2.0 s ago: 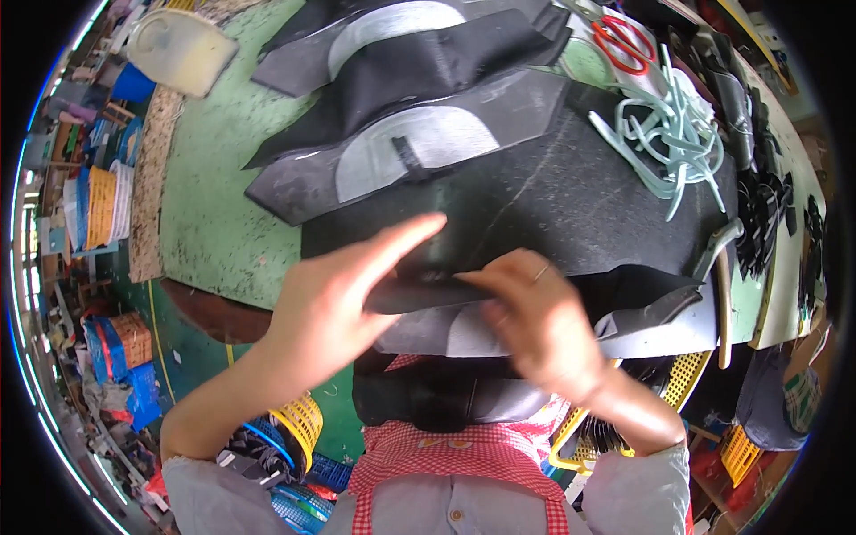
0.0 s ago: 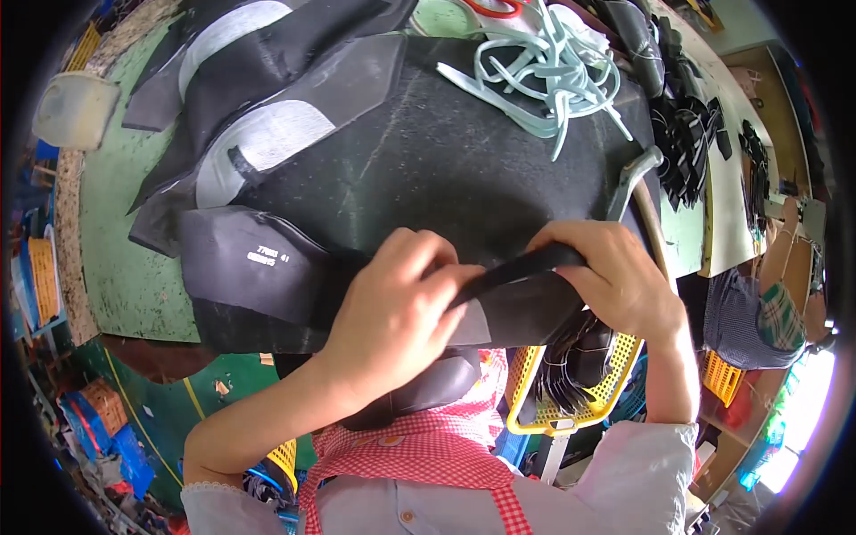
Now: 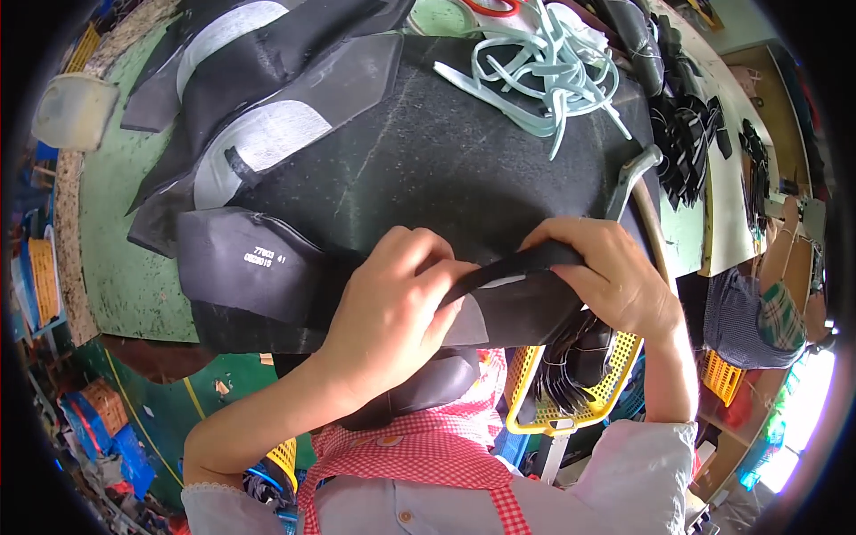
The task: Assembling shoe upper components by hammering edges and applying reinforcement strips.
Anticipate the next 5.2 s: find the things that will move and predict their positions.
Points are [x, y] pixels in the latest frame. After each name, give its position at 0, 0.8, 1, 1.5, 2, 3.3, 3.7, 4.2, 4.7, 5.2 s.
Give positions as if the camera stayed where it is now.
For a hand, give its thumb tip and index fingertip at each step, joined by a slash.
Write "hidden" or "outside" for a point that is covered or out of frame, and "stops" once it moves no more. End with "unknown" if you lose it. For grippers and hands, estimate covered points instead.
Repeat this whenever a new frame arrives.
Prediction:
black leather shoe upper: [415, 294] [386, 308] [385, 304] [415, 383] [385, 392] stops
black leather shoe upper: [254, 120] [254, 120] [254, 120] [254, 120] [254, 120] [254, 120] [384, 254] [362, 252] [357, 262] [380, 258]
pale blue reinforcement strip: [490, 96] [490, 96] [490, 96] [495, 125] [295, 177] [428, 277] [484, 293] [292, 292] [328, 280] [365, 264]
left hand: [460, 307]/[471, 267] [409, 371]/[436, 324] [391, 363]/[419, 337] [388, 398]/[411, 372] [329, 185]/[368, 177] [397, 268]/[407, 231] [410, 328]/[422, 299] [321, 356]/[330, 333] [335, 350]/[323, 297] [351, 357]/[334, 290]
right hand: [546, 278]/[536, 245] [529, 349]/[511, 308] [542, 319]/[532, 296] [498, 144]/[500, 130] [492, 160]/[486, 139] [476, 146]/[440, 183] [514, 248]/[506, 243] [329, 296]/[334, 286] [400, 282]/[421, 257] [456, 260]/[471, 243]

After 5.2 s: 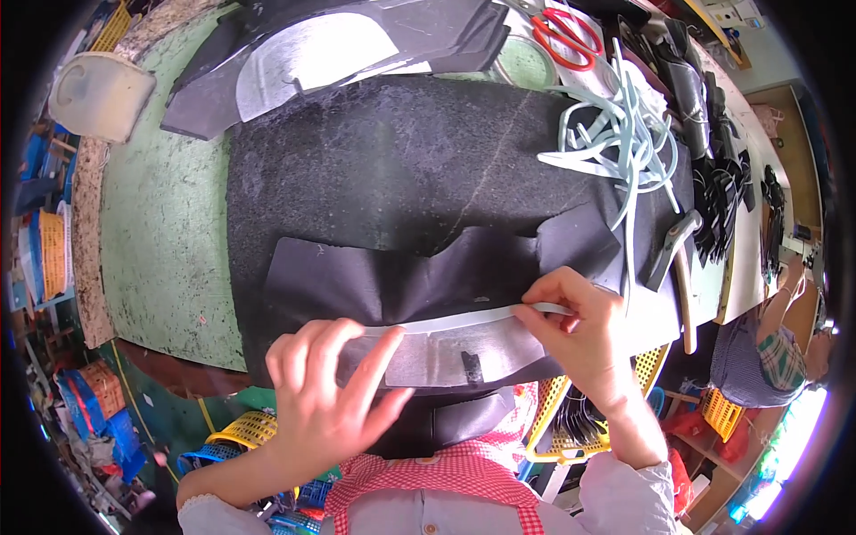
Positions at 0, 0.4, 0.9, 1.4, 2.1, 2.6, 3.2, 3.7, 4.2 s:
black leather shoe upper: [448, 308] [447, 306] [445, 302] [452, 320] [448, 350] [440, 338] [450, 326] [451, 317] [440, 336]
pale blue reinforcement strip: [448, 322] [447, 321] [455, 323] [455, 320] hidden hidden hidden hidden [346, 307]
left hand: [410, 399]/[402, 337] [458, 385]/[488, 343] [451, 374]/[482, 333] [418, 323]/[422, 291] [365, 378]/[391, 336] [328, 331]/[342, 296] [368, 340]/[374, 320] [382, 329]/[374, 320] [341, 297]/[336, 216]
right hand: [518, 312]/[533, 298] [555, 305]/[561, 291] [504, 316]/[499, 219] [494, 320]/[493, 290] [493, 410]/[487, 361] [430, 350]/[402, 319] [436, 312]/[432, 294] [431, 296]/[438, 288] [432, 372]/[407, 332]

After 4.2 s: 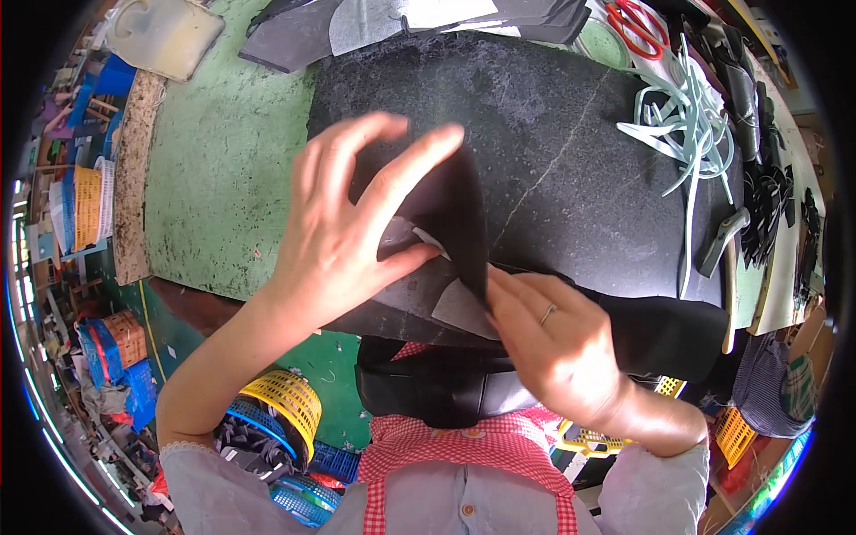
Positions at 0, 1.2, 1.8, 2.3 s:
black leather shoe upper: [515, 288] [507, 295] [506, 307] [514, 306]
left hand: [420, 237]/[442, 144] [401, 224]/[417, 212] [346, 239]/[384, 227] [453, 386]/[490, 327]
right hand: [505, 323]/[489, 275] [492, 277]/[475, 243] [445, 324]/[433, 271] [568, 379]/[549, 330]

